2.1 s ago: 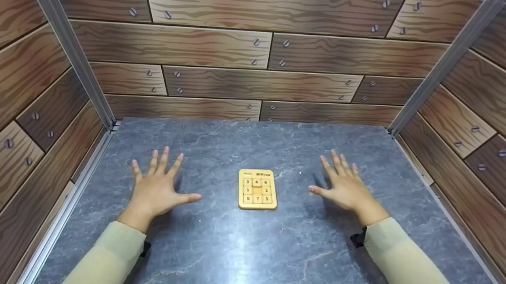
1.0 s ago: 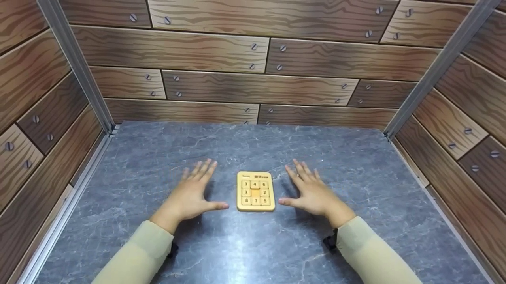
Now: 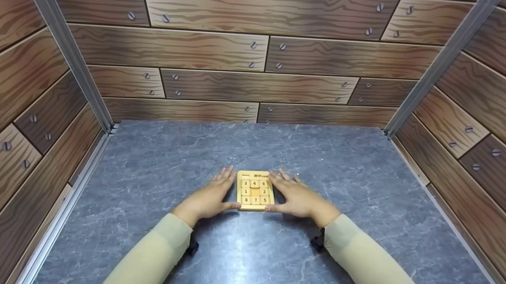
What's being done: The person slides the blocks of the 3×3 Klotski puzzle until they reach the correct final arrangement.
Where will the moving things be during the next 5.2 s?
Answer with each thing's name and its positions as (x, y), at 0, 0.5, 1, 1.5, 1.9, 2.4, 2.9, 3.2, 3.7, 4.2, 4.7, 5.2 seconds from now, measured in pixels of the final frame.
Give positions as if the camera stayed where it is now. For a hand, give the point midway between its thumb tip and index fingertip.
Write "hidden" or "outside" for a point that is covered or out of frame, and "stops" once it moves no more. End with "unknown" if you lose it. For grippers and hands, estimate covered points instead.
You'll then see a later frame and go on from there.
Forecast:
wooden sliding puzzle board: (255, 191) (255, 191) (255, 191) hidden hidden hidden (254, 195) (254, 201) stops
number 4 tile: (255, 184) (255, 184) (255, 184) (254, 184) (254, 185) (255, 191) (254, 196) (253, 202) (254, 207) stops
number 3 tile: (245, 183) (245, 183) (245, 183) (245, 183) (245, 183) (245, 183) (245, 183) (245, 183) (245, 183) (245, 194) (254, 195) (253, 197)

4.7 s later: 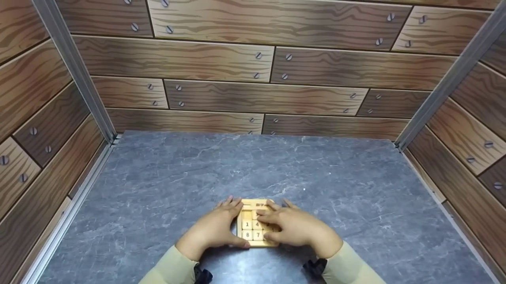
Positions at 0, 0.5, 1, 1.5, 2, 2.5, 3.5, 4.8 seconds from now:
number 1 tile: (247, 225) (247, 225) (244, 225) (246, 216) stops
right hand: (266, 228) (268, 231) (257, 244) (257, 233) (263, 235) (268, 244) (268, 241) (275, 229)

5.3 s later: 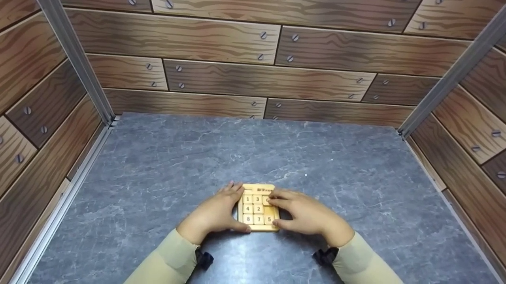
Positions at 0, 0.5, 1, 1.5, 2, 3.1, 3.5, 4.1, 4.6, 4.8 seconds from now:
number 3 tile: (258, 200) (258, 200) (258, 200) (264, 199) (268, 200) hidden hidden (268, 199) stops
number 7 tile: (259, 219) (259, 219) (259, 219) (259, 219) (259, 219) (259, 219) (259, 219) (259, 219) (259, 210) (258, 209)
right hand: (277, 213) (278, 219) (273, 213) (270, 212) (276, 212) (269, 217) (269, 216) (271, 233) (270, 226) (271, 226)

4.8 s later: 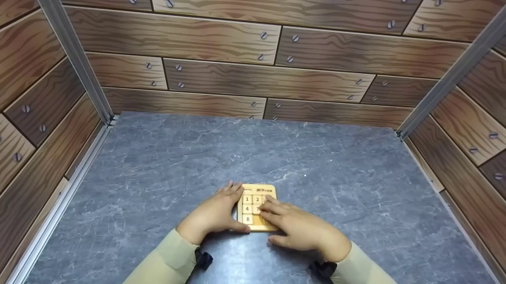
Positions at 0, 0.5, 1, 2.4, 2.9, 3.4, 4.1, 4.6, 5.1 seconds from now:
number 7 tile: (258, 209) (258, 209) (258, 209) (258, 209) (259, 208) (268, 209) hidden hidden (268, 209)
number 5 tile: (269, 220) (269, 220) (258, 219) (258, 219) (258, 219) (258, 219) (258, 213) (258, 209) (258, 209)
right hand: (271, 226) (279, 233) (272, 234) (275, 231) (268, 221) (277, 222) (268, 228) (270, 225) (276, 232)

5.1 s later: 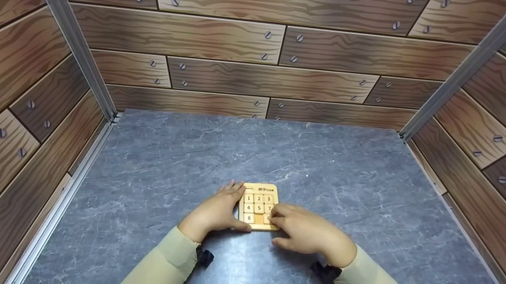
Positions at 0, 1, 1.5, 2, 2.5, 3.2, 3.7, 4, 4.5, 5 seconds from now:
number 6 tile: (269, 219) (259, 218) (259, 218) (259, 218) (259, 218) (259, 218) (259, 211) stops
number 7 tile: (270, 208) (270, 209) (270, 218) hidden hidden hidden hidden hidden hidden hidden
right hand: (277, 232) (277, 221) (276, 230) (271, 226) (269, 224) (269, 229) (268, 227) (268, 225) (263, 234) (267, 231)

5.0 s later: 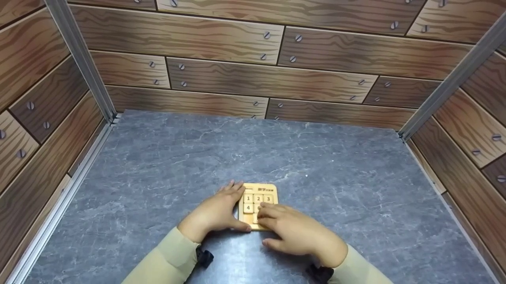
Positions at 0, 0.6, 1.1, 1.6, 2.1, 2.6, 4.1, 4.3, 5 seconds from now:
right hand: (267, 231) (262, 232) (263, 236) (270, 222) (263, 226) (270, 222) (278, 228) (278, 224) (270, 233)

